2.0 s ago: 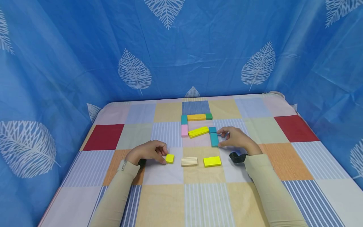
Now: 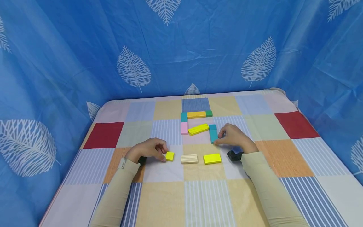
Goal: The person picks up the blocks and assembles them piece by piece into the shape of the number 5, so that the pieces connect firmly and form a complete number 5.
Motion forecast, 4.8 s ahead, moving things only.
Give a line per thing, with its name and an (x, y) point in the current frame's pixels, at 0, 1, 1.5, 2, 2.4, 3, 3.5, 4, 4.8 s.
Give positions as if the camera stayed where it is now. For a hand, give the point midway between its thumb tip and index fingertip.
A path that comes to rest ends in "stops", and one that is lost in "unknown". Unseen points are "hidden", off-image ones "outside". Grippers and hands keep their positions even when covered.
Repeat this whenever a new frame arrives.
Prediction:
yellow rectangular block: (212, 159) (212, 159) (212, 159) (212, 159) (212, 159) (211, 153) (210, 151) stops
right hand: (219, 142) (218, 139) (215, 147) (214, 159) (215, 159) (213, 154) (212, 152) stops

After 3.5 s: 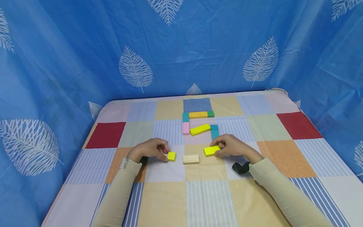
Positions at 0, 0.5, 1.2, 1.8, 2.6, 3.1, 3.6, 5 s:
right hand: (214, 152) (214, 150) (214, 150) (214, 149) (210, 147) (205, 148) (200, 152) (198, 158)

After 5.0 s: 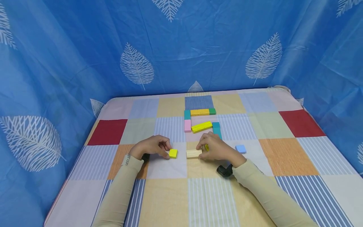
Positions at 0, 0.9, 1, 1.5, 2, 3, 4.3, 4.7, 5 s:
small yellow square block: (173, 153) (173, 153) (173, 153) (173, 153) (173, 153) (173, 153) (175, 153) (178, 151) (181, 150)
left hand: (170, 156) (170, 155) (170, 156) (170, 155) (170, 156) (170, 156) (173, 154) (176, 153) (179, 152)
right hand: (199, 155) (202, 151) (202, 151) (203, 150) (208, 143) (239, 143) (246, 149) stops

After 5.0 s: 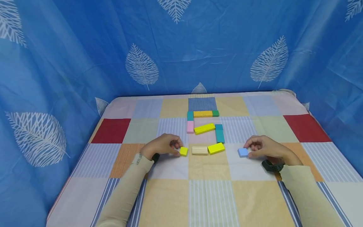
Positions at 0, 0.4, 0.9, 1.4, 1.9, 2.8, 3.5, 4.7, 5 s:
small light blue square block: (243, 152) (243, 152) (243, 152) (243, 152) (241, 149) (226, 139) (214, 135) (196, 139) (195, 140)
right hand: (249, 153) (249, 152) (248, 153) (248, 153) (245, 150) (229, 140) (218, 137) (200, 139) (198, 140)

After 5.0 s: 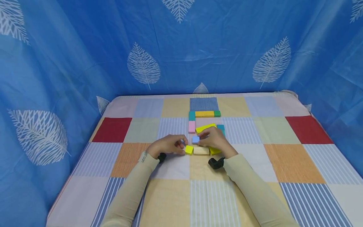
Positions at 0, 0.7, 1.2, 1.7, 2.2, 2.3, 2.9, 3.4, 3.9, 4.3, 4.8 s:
small light blue square block: (196, 140) (196, 140) (196, 140) (196, 140) (196, 140) (196, 140) (196, 140) (196, 141) (193, 139) (185, 139) hidden
left hand: (187, 150) (187, 150) (186, 151) (187, 151) (187, 151) (187, 151) (188, 144) (197, 141) (194, 140) (185, 140) unknown
right hand: (199, 140) (204, 137) (217, 134) (226, 140) (226, 147) stops

